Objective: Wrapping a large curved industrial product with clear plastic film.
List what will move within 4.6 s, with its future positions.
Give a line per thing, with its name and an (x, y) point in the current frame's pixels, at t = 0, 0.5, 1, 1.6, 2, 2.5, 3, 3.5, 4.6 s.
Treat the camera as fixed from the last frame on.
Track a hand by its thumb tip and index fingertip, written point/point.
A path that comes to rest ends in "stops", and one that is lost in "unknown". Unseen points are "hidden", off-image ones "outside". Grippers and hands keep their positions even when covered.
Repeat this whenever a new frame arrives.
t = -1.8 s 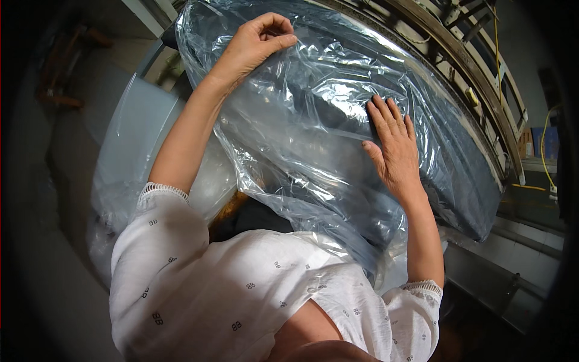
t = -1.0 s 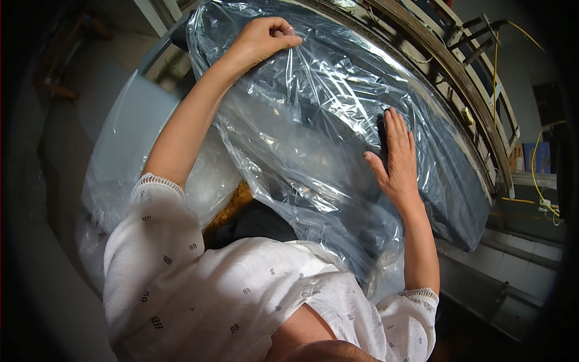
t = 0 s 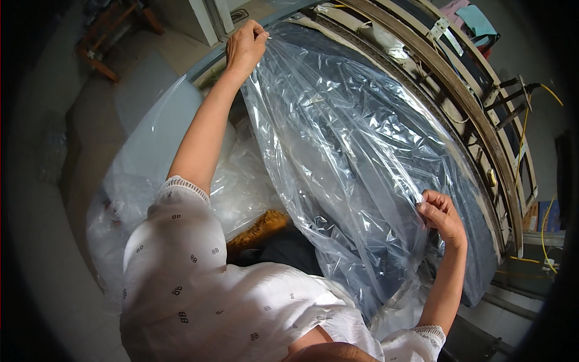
large clear plastic film sheet: (348, 167) (351, 171) (350, 177) (396, 229) (412, 239) (398, 231) (398, 237) (415, 231) (386, 182)
left hand: (266, 35)/(259, 33) (264, 37)/(265, 33) (264, 37)/(264, 35) (252, 15)/(249, 11) (223, 17)/(218, 14) (189, 10)/(184, 9) (165, 12)/(160, 12) (182, 6)/(187, 6) (322, 17)/(313, 16)
right hand: (422, 206)/(423, 212) (422, 200)/(423, 205) (422, 213)/(423, 211) (435, 329)/(437, 328) (494, 275)/(496, 273) (473, 264)/(482, 253) (484, 252)/(493, 249) (511, 271)/(514, 263) (503, 251)/(503, 257)

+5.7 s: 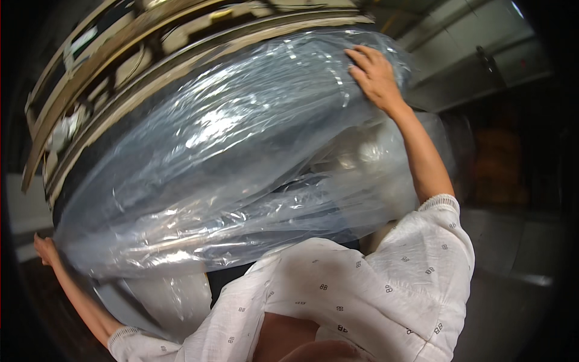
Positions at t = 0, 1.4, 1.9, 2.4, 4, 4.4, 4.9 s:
large clear plastic film sheet: (244, 158) (258, 161) (263, 152) (254, 159) (274, 161) (270, 168) (274, 171)
left hand: (43, 236)/(35, 233) (69, 217)/(69, 214) (70, 215)/(72, 220) (70, 211)/(73, 220) (74, 262)/(76, 263) (93, 263)/(94, 263) (88, 257)/(90, 257)
right hand: (354, 70)/(352, 53) (343, 56)/(340, 54) (345, 39)/(347, 41) (381, 58)/(378, 55) (347, 54)/(353, 35) (347, 56)/(342, 33) (357, 67)/(368, 57)

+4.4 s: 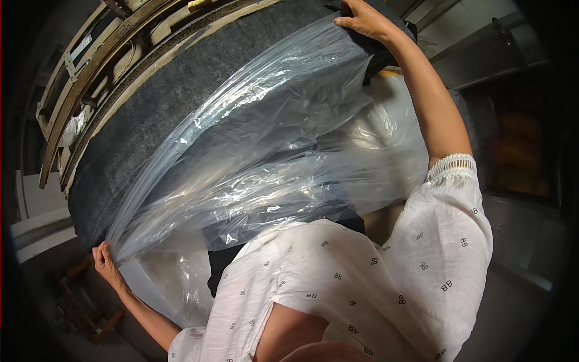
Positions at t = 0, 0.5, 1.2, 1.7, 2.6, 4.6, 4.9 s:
large clear plastic film sheet: (262, 145) (266, 147) (271, 142) (271, 141) (229, 119) (247, 117) (245, 124)
right hand: (340, 22)/outside (353, 32)/(365, 21) (353, 32)/(354, 29) (353, 24)/(359, 17) outside (351, 25)/(355, 22) (386, 27)/(390, 25)

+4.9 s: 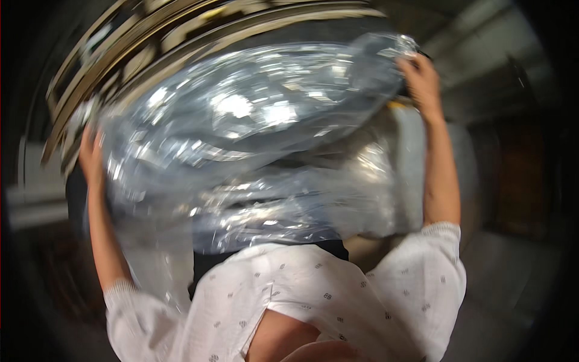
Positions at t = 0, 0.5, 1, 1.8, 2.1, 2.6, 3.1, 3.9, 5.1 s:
large clear plastic film sheet: (253, 140) (200, 160) (170, 171) (183, 192) (196, 192) (217, 196) (185, 204) (152, 234) (297, 193)
left hand: (97, 131)/(92, 121) (175, 64)/(158, 45) (141, 226)/(132, 226) (226, 258)/(211, 250) (221, 270)/(212, 253) (208, 217)/(200, 201) (191, 231)/(177, 224) (59, 259)/(54, 254) (61, 165)/(59, 169)
right hand: (408, 63)/(411, 61) (276, 99)/(260, 71) (218, 216)/(200, 192) (192, 188)/(192, 169) (220, 199)/(209, 190) (230, 210)/(220, 199) (194, 232)/(195, 227) (228, 177)/(234, 165) (509, 141)/(511, 143)

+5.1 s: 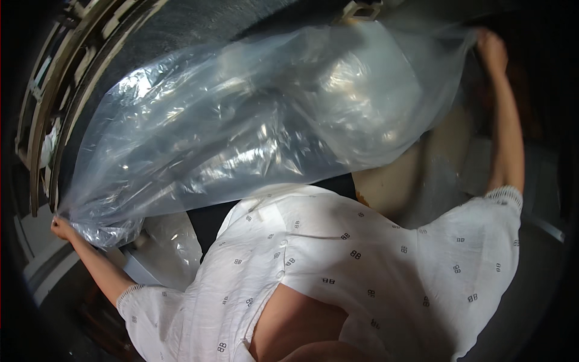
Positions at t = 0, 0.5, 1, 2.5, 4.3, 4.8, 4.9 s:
large clear plastic film sheet: (262, 122) (251, 91) (202, 117) (204, 131) (192, 115) (187, 103) (186, 103)
left hand: (53, 215)/(53, 220) (80, 252)/(78, 254) (60, 194)/(61, 195) (60, 188)/(60, 187) (54, 196)/(56, 199) (55, 162)/(57, 165) (55, 162)/(56, 168)
right hand: (479, 34)/(483, 36) outside outside unknown

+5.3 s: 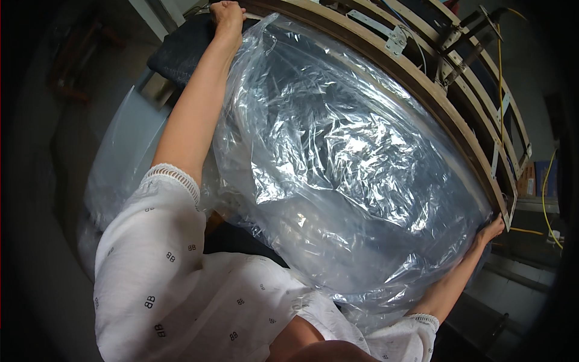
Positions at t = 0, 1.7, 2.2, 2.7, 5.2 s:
large clear plastic film sheet: (344, 167) (307, 184) (331, 212) (359, 224) (362, 242)
left hand: (233, 4)/(235, 5) outside (416, 196)/(415, 185) (183, 18)/(182, 20) (253, 24)/(249, 21)
right hand: (501, 212)/(498, 215) (436, 242)/(433, 237) (417, 290)/(420, 293) (485, 322)/(486, 321) (491, 346)/(504, 345)

